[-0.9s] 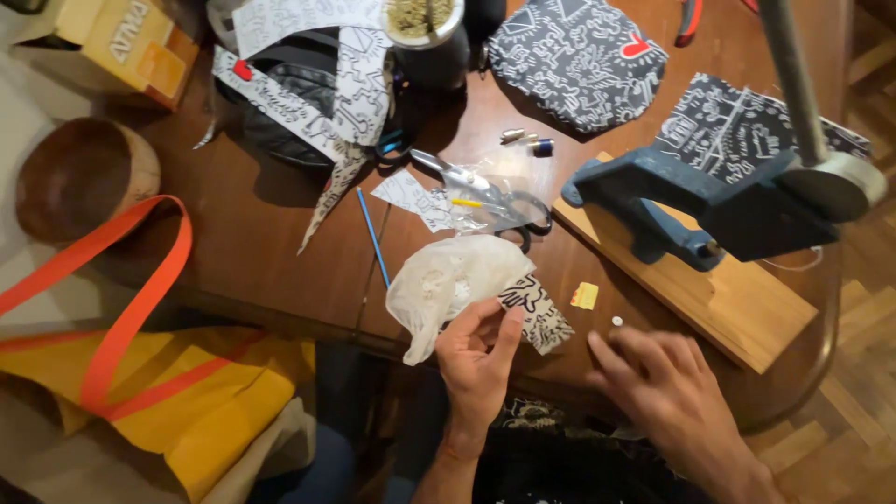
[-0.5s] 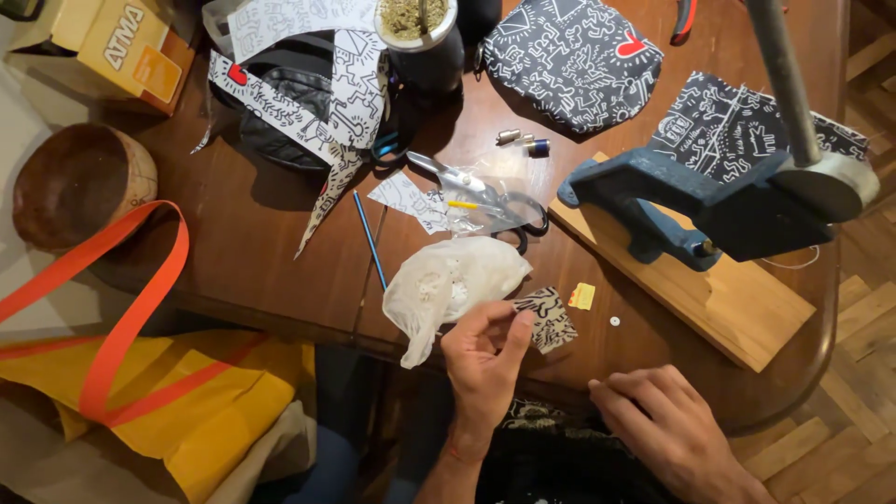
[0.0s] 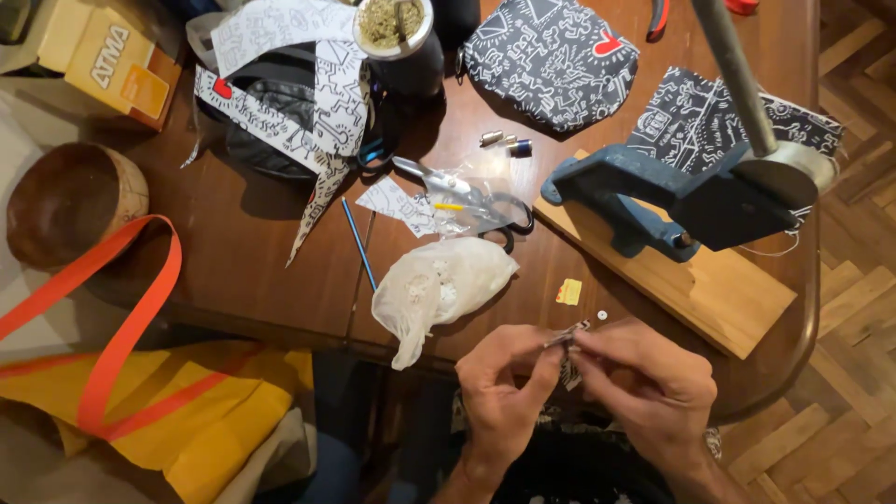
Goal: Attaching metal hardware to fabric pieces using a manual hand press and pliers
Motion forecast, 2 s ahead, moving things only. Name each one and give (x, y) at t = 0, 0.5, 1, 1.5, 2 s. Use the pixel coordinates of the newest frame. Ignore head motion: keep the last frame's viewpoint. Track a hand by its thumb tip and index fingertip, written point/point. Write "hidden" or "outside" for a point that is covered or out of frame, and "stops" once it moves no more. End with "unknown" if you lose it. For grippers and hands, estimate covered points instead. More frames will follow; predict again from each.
small black-and-white patterned fabric piece: (567, 350) (580, 356) (582, 380) (604, 445) (563, 420)
left hand: (559, 346)/(561, 337) (565, 361)/(569, 353) (572, 378)/(572, 368) (578, 453)/(593, 441) (557, 446)/(563, 447)
right hand: (573, 359)/(580, 336) (582, 360)/(591, 356) (583, 377)/(594, 369) (603, 440)/(594, 436) (606, 324)/(602, 310)

